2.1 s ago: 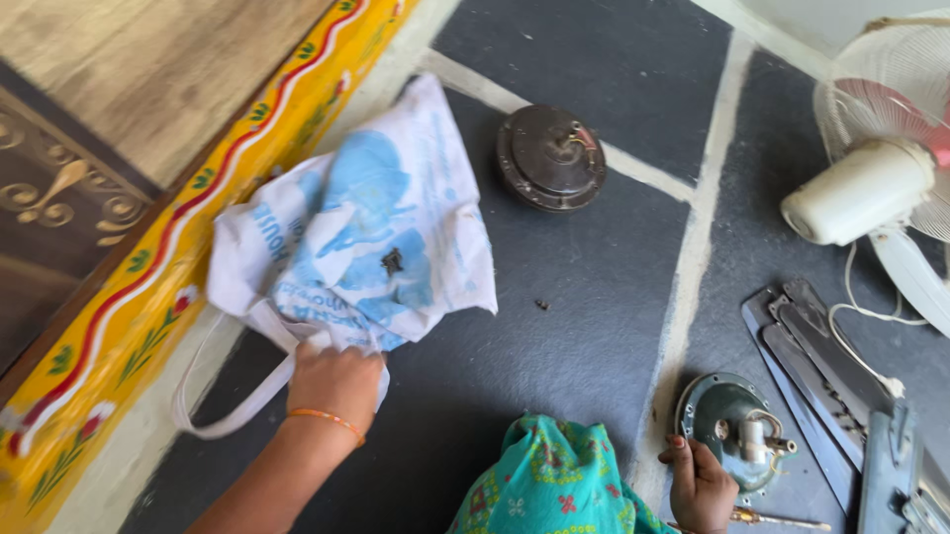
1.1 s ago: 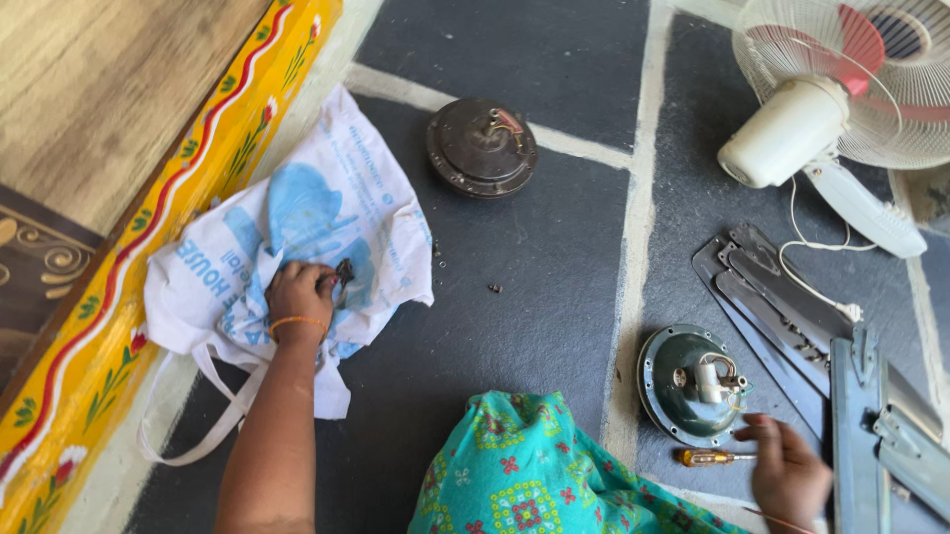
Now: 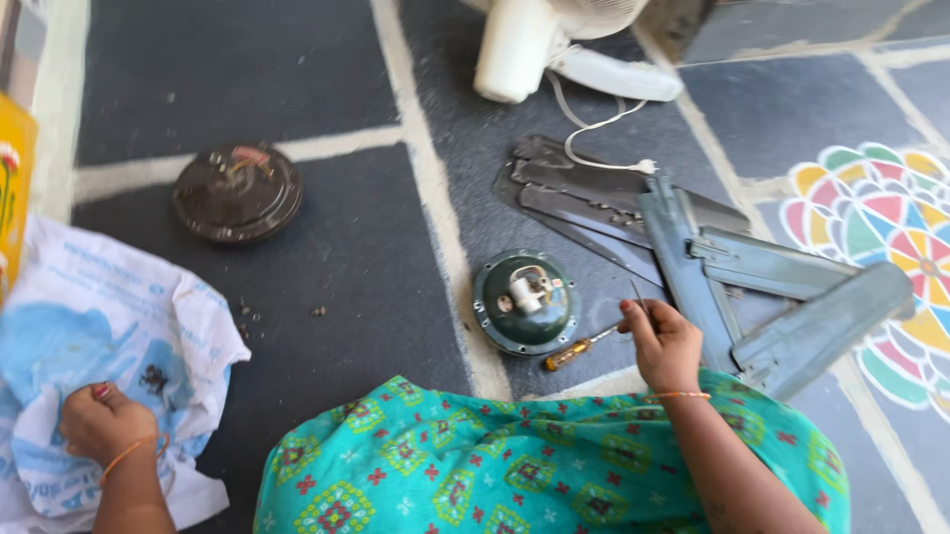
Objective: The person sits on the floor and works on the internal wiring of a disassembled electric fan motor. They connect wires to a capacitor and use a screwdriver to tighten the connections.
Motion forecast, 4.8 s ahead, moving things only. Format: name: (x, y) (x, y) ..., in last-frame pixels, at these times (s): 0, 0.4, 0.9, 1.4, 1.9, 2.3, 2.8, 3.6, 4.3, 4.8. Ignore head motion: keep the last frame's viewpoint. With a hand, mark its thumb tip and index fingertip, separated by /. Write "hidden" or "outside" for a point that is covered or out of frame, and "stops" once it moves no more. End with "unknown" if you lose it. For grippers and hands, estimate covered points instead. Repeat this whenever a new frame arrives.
white cloth bag with blue print: (104, 363) (127, 349) stops
small thin screwdriver: (640, 297) (586, 311) (568, 317) (559, 304) (563, 307) (564, 305) stops
left hand: (103, 390)/(112, 393) (459, 314)/(458, 320) (551, 333)/(549, 328) (529, 310)/(501, 288) (538, 308)/(511, 276) (540, 315)/(515, 276) (542, 314)/(520, 277) (544, 319)/(515, 278) stops
right hand: (631, 308)/(629, 314) (574, 342)/(572, 330) (561, 334)/(558, 330) (546, 310)/(549, 305) (547, 306)/(549, 302) (543, 308)/(543, 304) (542, 309)/(541, 306) (541, 309)/(553, 305) stops

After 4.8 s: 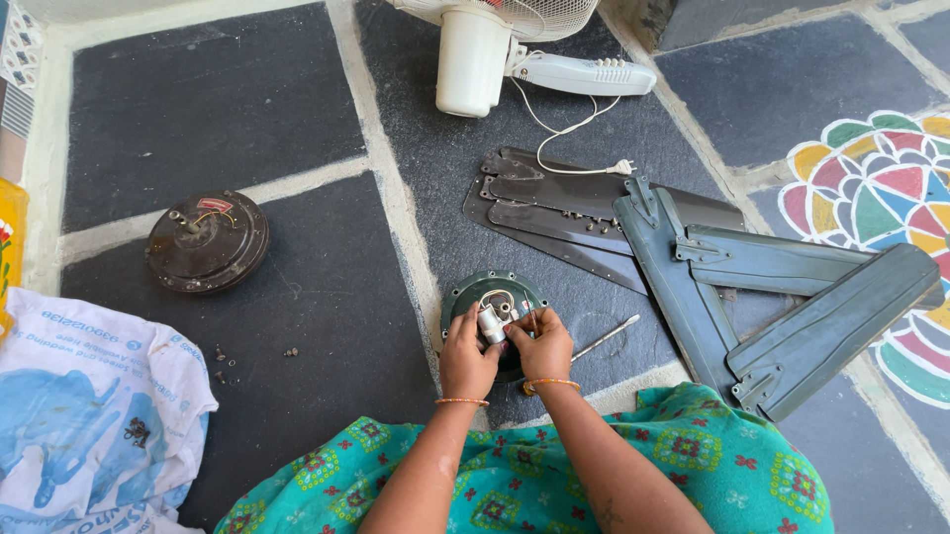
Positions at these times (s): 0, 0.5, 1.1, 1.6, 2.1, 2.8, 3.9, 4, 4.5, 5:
small thin screwdriver: (533, 317) (537, 320) (538, 324) (532, 330) (530, 331) (520, 312) (520, 341) stops
right hand: (509, 330)/(523, 328) (512, 326)/(527, 324) (520, 327)/(531, 322) (516, 329)/(526, 328) (517, 328)/(524, 325) (527, 328)/(526, 315) (525, 360)/(526, 348) (524, 360)/(527, 347) (529, 355)/(531, 345) (529, 345)/(530, 339)

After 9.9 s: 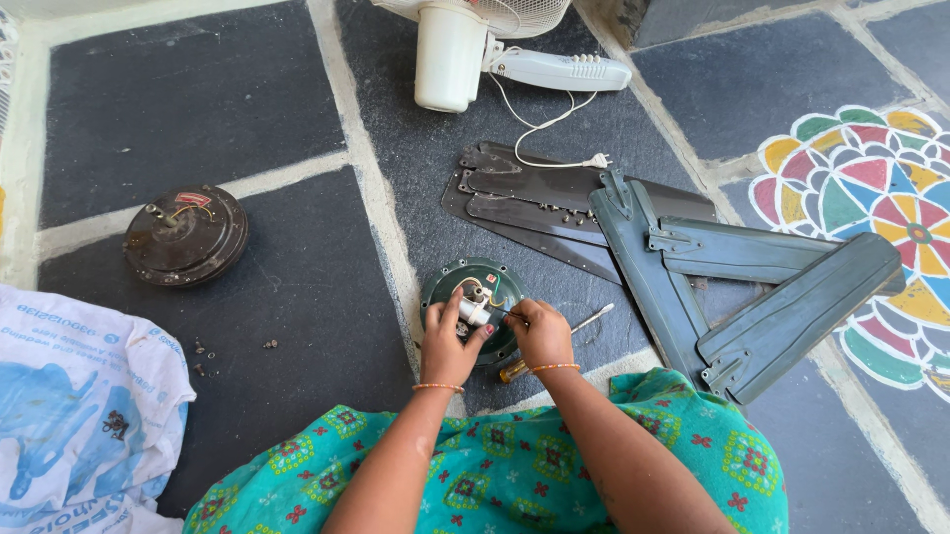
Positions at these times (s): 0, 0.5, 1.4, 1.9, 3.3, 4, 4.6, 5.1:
right hand: (508, 319)/(515, 314) (507, 305)/(512, 305) (530, 315)/(524, 306) (521, 327)/(519, 318) (520, 321)/(515, 311) (516, 308)/(511, 304) (508, 309)/(514, 301) (509, 317)/(514, 300)

